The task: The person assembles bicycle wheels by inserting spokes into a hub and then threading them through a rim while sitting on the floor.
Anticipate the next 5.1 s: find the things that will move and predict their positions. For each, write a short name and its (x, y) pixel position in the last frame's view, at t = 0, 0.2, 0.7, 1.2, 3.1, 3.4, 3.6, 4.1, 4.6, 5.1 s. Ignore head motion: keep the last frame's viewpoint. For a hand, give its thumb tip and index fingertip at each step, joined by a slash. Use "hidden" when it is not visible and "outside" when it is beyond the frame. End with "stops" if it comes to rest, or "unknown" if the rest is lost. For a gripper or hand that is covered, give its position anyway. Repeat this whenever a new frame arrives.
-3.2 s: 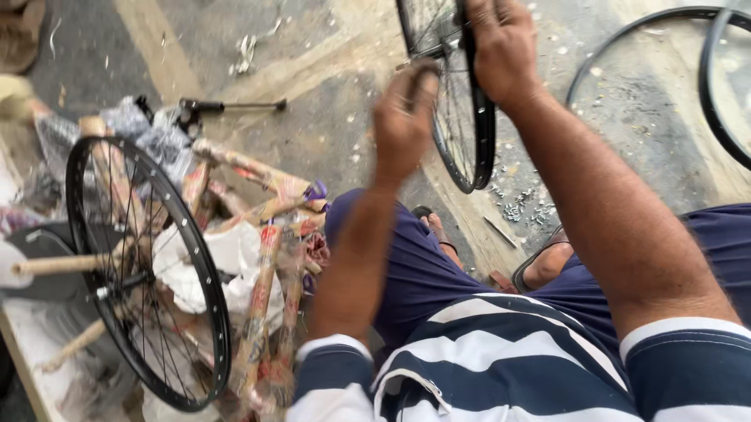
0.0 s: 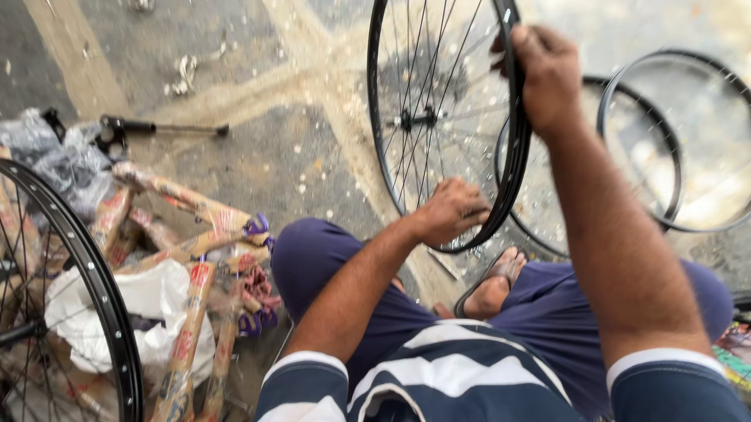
black spoked bicycle wheel: (444, 115) (443, 114) (442, 134) (421, 163) hidden hidden hidden hidden outside hidden
bare black bicycle rim: (683, 141) (683, 141) (683, 141) (683, 141) hidden hidden hidden hidden hidden (635, 142)
left hand: (486, 221)/(487, 215) (481, 227)/(486, 214) (461, 142)/(460, 113) (411, 195)/(404, 193) (397, 176)/(387, 158) (385, 171)/(374, 158) (384, 173)/(375, 161) (382, 176)/(375, 164) (417, 197)/(407, 182) (422, 159)/(406, 155)
right hand: (518, 30)/(499, 48) (521, 42)/(497, 57) (506, 111)/(497, 105) (489, 156)/(478, 151) unknown

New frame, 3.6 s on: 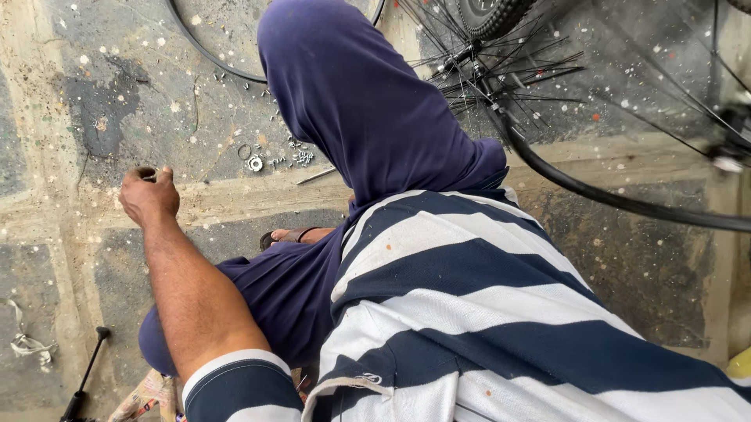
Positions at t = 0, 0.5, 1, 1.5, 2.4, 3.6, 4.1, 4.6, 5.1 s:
bare black bicycle rim: hidden hidden hidden outside hidden outside outside (9, 216) (18, 203)
left hand: (167, 173)/(153, 176) (172, 175)/(156, 177) (123, 178)/(104, 180) (109, 144)/(104, 157) (53, 78)/(54, 79) outside outside outside outside

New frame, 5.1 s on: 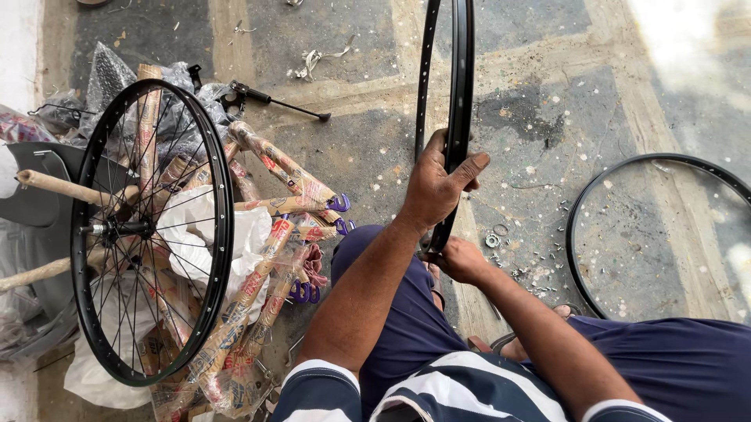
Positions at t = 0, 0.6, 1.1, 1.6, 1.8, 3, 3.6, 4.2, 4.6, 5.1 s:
bare black bicycle rim: (446, 117) (442, 146) (439, 162) (423, 153) (427, 148) (453, 150) stops
bare black bicycle rim: (667, 246) (667, 246) (667, 246) (649, 214) outside stops
right hand: (422, 260)/(428, 248) (493, 265)/(499, 246) (506, 287)/(510, 284) (541, 227)/(557, 214) (535, 249)/(550, 242) outside outside outside outside (614, 414)/outside

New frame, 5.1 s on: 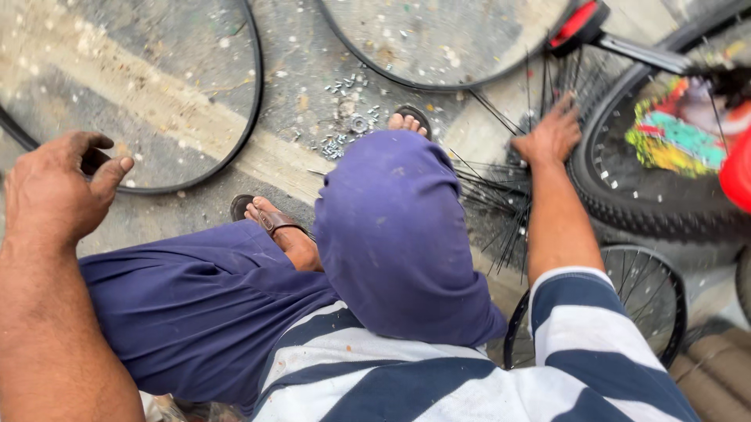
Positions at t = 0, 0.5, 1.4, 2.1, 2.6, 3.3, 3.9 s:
black hub with loose spokes: (524, 147) (530, 144) (571, 180) outside hidden outside outside
left hand: (127, 162)/(101, 150) (135, 145)/(111, 126) (159, 126)/(141, 105) (285, 104)/(271, 75) unknown
right hand: (512, 140)/(578, 91) (506, 141)/(549, 107) (544, 171)/(617, 157) outside unknown

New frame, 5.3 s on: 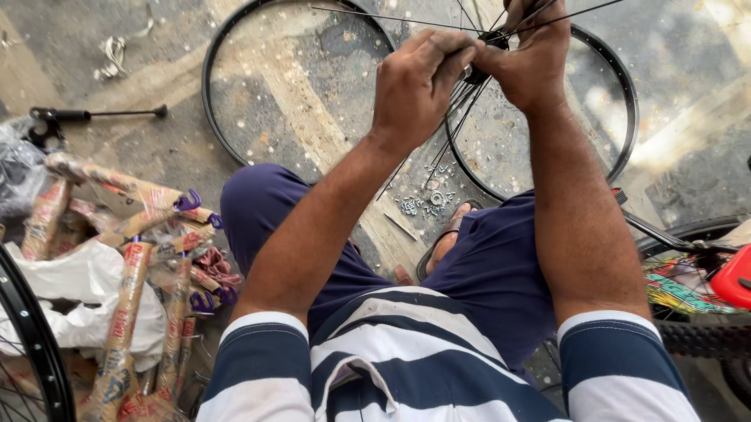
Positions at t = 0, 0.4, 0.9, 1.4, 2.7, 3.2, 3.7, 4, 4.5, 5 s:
black hub with loose spokes: (481, 59) (484, 57) (505, 63) (492, 74) (455, 77) (513, 69) (511, 92) (510, 83) (513, 65) (544, 53)
left hand: (467, 54)/(463, 42) (390, 69)/(389, 62) (363, 120)/(363, 131) (463, 95)/(468, 84) (477, 110)/(446, 62) (450, 78)/(462, 54) (461, 97)/(469, 79) (457, 93)/(481, 82) (519, 156)/(474, 143) (465, 152)/(451, 161)
right hand: (468, 42)/(516, 21) (482, 29)/(524, 12) (508, 54)/(557, 23) (486, 78)/(527, 41) (465, 53)/(501, 24) (562, 43)/(583, 7) (567, 76)/(583, 31) (561, 65)/(585, 22) (550, 57)/(591, 10) (569, 19)/outside

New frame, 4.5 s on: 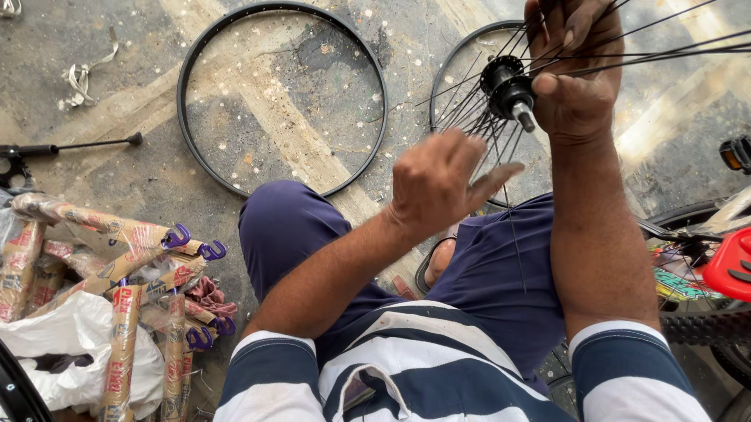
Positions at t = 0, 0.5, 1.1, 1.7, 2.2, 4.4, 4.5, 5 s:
black hub with loose spokes: (508, 88) (536, 72) (499, 81) (472, 75) (478, 83) (386, 109) (383, 115) (360, 96)
single thin spoke: hidden hidden hidden hidden hidden (432, 94) (464, 79) (469, 95)
left hand: (520, 177)/(472, 163) (458, 166)/(445, 175) (498, 150)/(464, 102) (487, 137)/(457, 73) (442, 146)/(473, 121) (336, 38)/(324, 42) (333, 50)/(311, 56) (297, 45)/(284, 43)
right hand: (546, 81)/(582, 33) (559, 40)/outside (508, 69)/(554, 26) (473, 57)/(518, 30) (483, 57)/(527, 20) (437, 85)/(445, 82) (447, 81)/(449, 87) (429, 144)/(434, 116)

